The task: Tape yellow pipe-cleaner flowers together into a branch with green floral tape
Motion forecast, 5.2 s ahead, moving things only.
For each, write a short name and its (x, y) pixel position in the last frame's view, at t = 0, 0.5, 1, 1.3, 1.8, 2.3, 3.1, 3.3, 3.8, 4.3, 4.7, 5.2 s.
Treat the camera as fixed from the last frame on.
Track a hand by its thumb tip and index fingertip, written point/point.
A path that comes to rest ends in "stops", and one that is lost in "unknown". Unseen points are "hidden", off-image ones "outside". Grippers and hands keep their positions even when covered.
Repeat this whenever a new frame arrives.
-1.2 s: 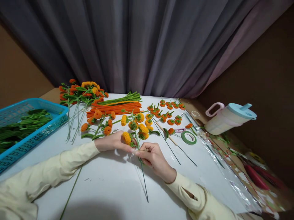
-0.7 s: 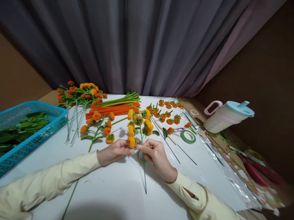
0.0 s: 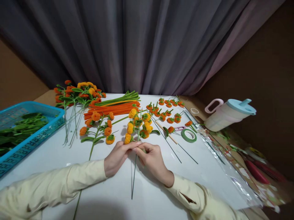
light green floral tape roll: (143, 157) (144, 156) (144, 156) (144, 156) (144, 156) (145, 156) (145, 155) (145, 157) (143, 165) (144, 160) stops
green pipe-cleaner leaf: (165, 131) (165, 131) (168, 130) (170, 129) (160, 136) (146, 140) (145, 141) (147, 142) (147, 141) (144, 142) stops
left hand: (140, 142)/(142, 144) (138, 143)/(138, 145) (137, 142)/(137, 143) (138, 143)/(138, 144) (139, 144)/(140, 144) (140, 144)/(139, 144) (140, 145)/(140, 146) (140, 145)/(139, 147) (140, 145)/(138, 149) (140, 146)/(139, 147) (140, 146)/(139, 148) (140, 146)/(137, 150)
right hand: (134, 146)/(138, 156) (145, 142)/(145, 147) (168, 129)/(162, 126) (169, 127)/(172, 121) (158, 137)/(155, 132) (156, 144)/(146, 139) (150, 143)/(147, 140) (143, 151)/(145, 149) (135, 150)/(138, 153) (151, 143)/(144, 143) (151, 142)/(142, 143) (149, 144)/(141, 144)

